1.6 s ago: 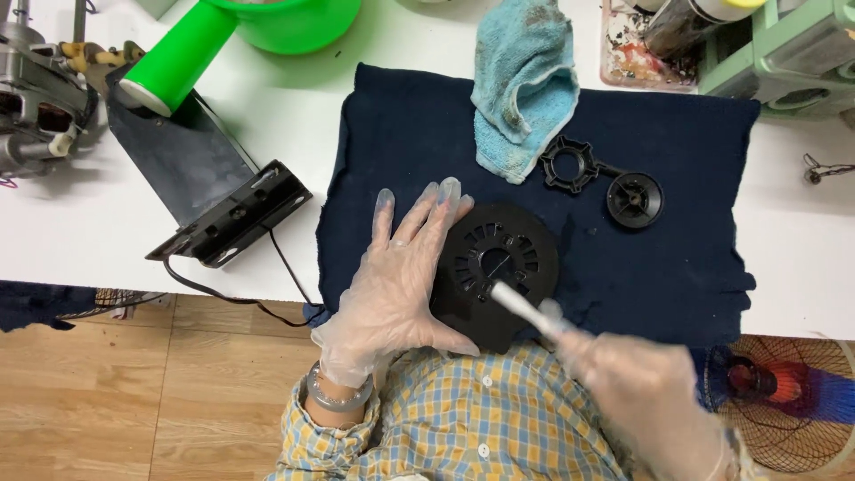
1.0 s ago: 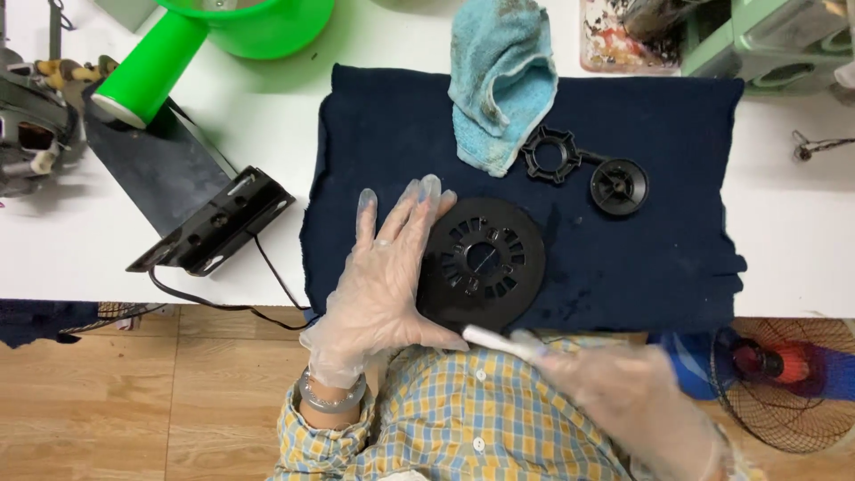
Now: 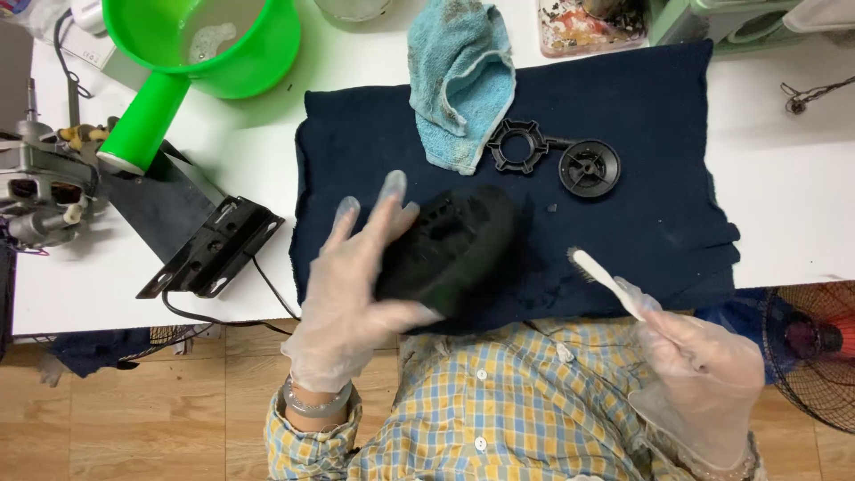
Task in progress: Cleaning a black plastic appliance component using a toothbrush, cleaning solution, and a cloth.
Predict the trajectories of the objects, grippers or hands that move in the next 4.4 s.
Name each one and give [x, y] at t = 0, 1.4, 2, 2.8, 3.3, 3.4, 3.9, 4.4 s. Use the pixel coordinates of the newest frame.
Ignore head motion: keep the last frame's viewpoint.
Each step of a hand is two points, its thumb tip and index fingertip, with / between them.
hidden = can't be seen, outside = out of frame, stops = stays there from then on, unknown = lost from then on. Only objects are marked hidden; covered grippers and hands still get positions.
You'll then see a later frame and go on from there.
black slotted plastic disc cover: [448, 249] [408, 259] [410, 262] [403, 262] [401, 264] [402, 262] [406, 265] [397, 268]
white toothbrush: [617, 287] [463, 291] [377, 323] [358, 289] [371, 264] [391, 268] [371, 253] [409, 207]
left hand: [426, 316]/[398, 189] [415, 321]/[320, 256] [415, 321]/[322, 260] [412, 324]/[312, 263] [414, 324]/[312, 262] [414, 321]/[313, 262] [418, 323]/[315, 264] [413, 327]/[307, 267]
right hand: [643, 325]/[651, 315] [526, 318]/[535, 340] [420, 327]/[470, 329] [415, 305]/[480, 331] [500, 298]/[472, 272] [499, 285]/[488, 273] [479, 271]/[503, 281] [533, 187]/[562, 123]

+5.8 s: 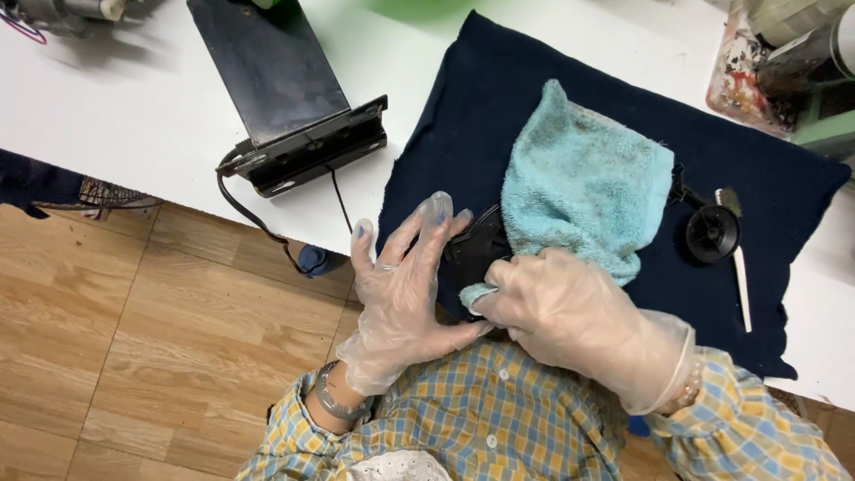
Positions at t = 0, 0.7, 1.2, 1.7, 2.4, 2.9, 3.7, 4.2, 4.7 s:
black slotted plastic disc cover: [488, 250] [519, 258] [517, 259] [528, 257] [501, 265] [480, 307] [480, 305] [477, 252] [492, 264]
stained light blue cloth: [583, 187] [592, 178] [594, 186] [797, 142] [671, 188] [634, 181] [611, 184] [612, 195] [617, 196]
right hand: [507, 309]/[484, 303] [611, 237]/[587, 214] [683, 212]/[681, 200] [783, 252]/[771, 248] [507, 227]/[520, 221] [478, 287]/[468, 282] [492, 278]/[461, 273] [527, 318]/[501, 315] [562, 322]/[531, 310]

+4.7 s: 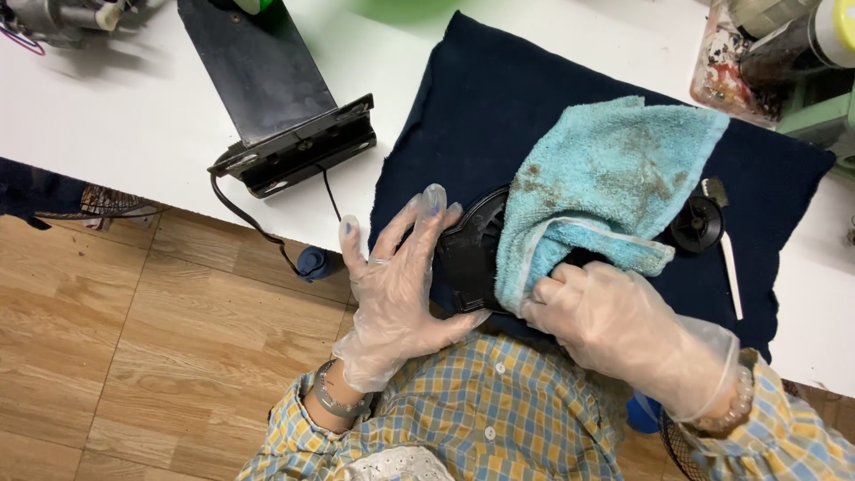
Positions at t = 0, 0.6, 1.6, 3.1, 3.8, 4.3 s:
black slotted plastic disc cover: [481, 257] [508, 251] [475, 250] [510, 246] [517, 249] [501, 245]
stained light blue cloth: [604, 187] [616, 180] [616, 189] [626, 211] [618, 190] [617, 203]
left hand: [492, 309]/[442, 208] [496, 310]/[448, 208] [513, 316]/[443, 204] [505, 310]/[454, 216] stops
right hand: [554, 313]/[523, 302] [607, 256]/[580, 266] [485, 286]/[482, 269] [585, 308]/[561, 306] [608, 241]/[596, 242] [551, 306]/[526, 295]

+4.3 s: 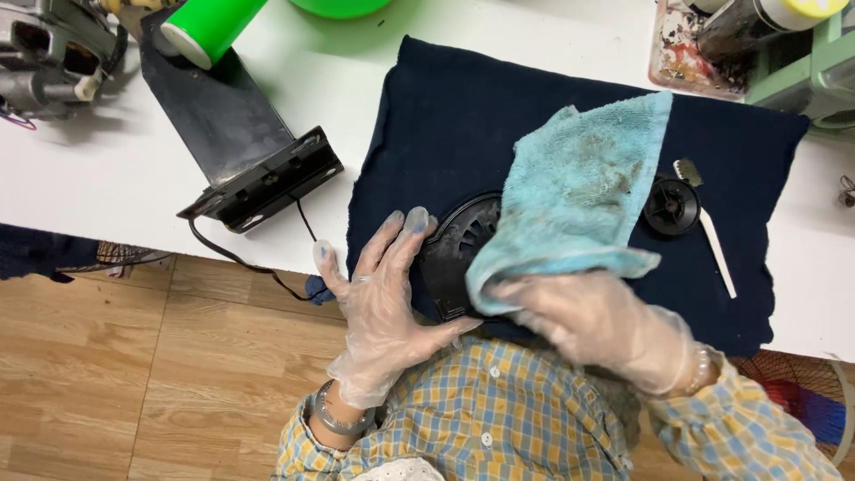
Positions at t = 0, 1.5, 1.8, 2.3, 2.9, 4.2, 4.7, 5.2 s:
black slotted plastic disc cover: [468, 254] [482, 258] [502, 262] [496, 277] [477, 286] [463, 299] [460, 301] [458, 306]
stained light blue cloth: [574, 200] [583, 207] [727, 221] [632, 194] [585, 186] [575, 181] [558, 184] [581, 183]
left hand: [483, 318]/[423, 230] [480, 317]/[425, 229] [476, 318]/[426, 234] [478, 352]/[410, 232] [475, 342]/[394, 232] [472, 341]/[398, 236] stops
right hand: [522, 308]/[500, 300] [624, 283]/[613, 286] [829, 305]/[819, 279] [673, 253]/[693, 258] [479, 275]/[459, 263] [459, 263]/[413, 240] [457, 251]/[406, 258] [466, 256]/[429, 256]

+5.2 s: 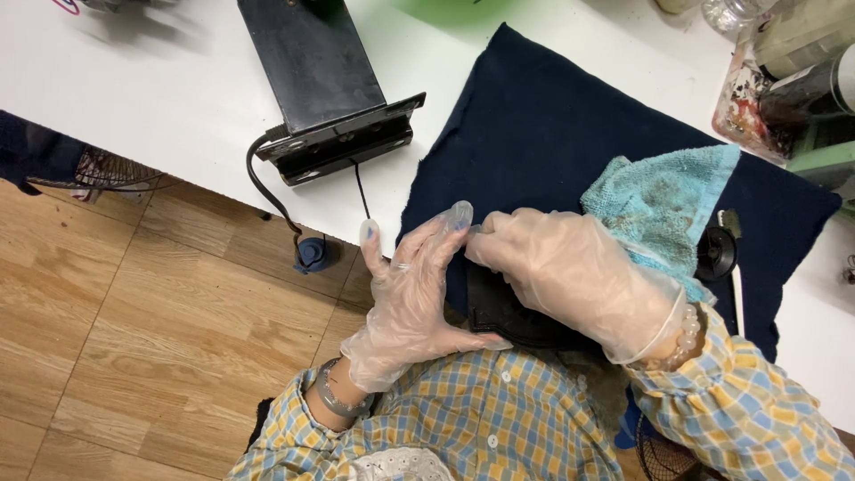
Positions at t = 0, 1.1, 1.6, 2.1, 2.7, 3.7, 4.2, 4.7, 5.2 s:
black slotted plastic disc cover: [510, 307] [509, 313] [511, 310] [507, 319] [502, 307] [511, 304] [500, 308] [524, 301] [532, 295]
stained light blue cloth: [657, 211] [651, 210] [655, 210] [652, 213] [651, 221] [656, 212] [653, 215] [659, 204] [671, 194]
left hand: [510, 346]/[461, 226] [509, 349]/[445, 221] [510, 348]/[445, 220] [511, 350]/[442, 220] [510, 338]/[449, 225] [518, 338]/[453, 221] [519, 342]/[454, 223] [520, 341]/[455, 222] [520, 341]/[468, 238]
right hand: [515, 258]/[479, 250] [486, 261]/[481, 254] [479, 257]/[482, 235] [471, 256]/[488, 258] [482, 242]/[511, 256] [486, 237]/[508, 242] [481, 240]/[519, 255] [479, 248]/[496, 241] [505, 232]/[526, 230]

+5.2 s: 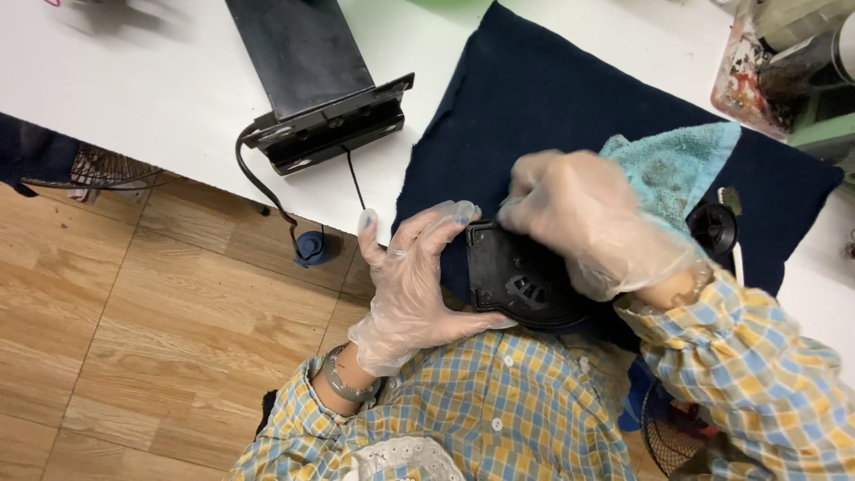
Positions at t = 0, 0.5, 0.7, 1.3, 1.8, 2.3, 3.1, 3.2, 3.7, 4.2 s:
black slotted plastic disc cover: [526, 278] [546, 265] [550, 264] [589, 270] [561, 282] [556, 282] [556, 289] [561, 290] [588, 285] [581, 267]
stained light blue cloth: [664, 171] [691, 161] [696, 163] [697, 163] [693, 163] [690, 168] [669, 181] [673, 179] [767, 185] [700, 166]
left hand: [515, 325]/[460, 222] [526, 321]/[470, 236] [525, 318]/[475, 245] [569, 287]/[542, 181] [550, 213]/[527, 212] [544, 226]/[519, 212] [530, 243]/[512, 216] [554, 237]/[526, 223] [566, 270]/[564, 247] [542, 273]/[546, 250]
right hand: [499, 216]/[520, 214] [540, 203]/[578, 195] [561, 205]/[597, 204] [579, 215]/[610, 216] [583, 223]/[591, 212] [585, 215]/[589, 211] [569, 209]/[571, 220] [554, 252]/[571, 219] [644, 225]/[642, 253] [613, 205]/[633, 203]

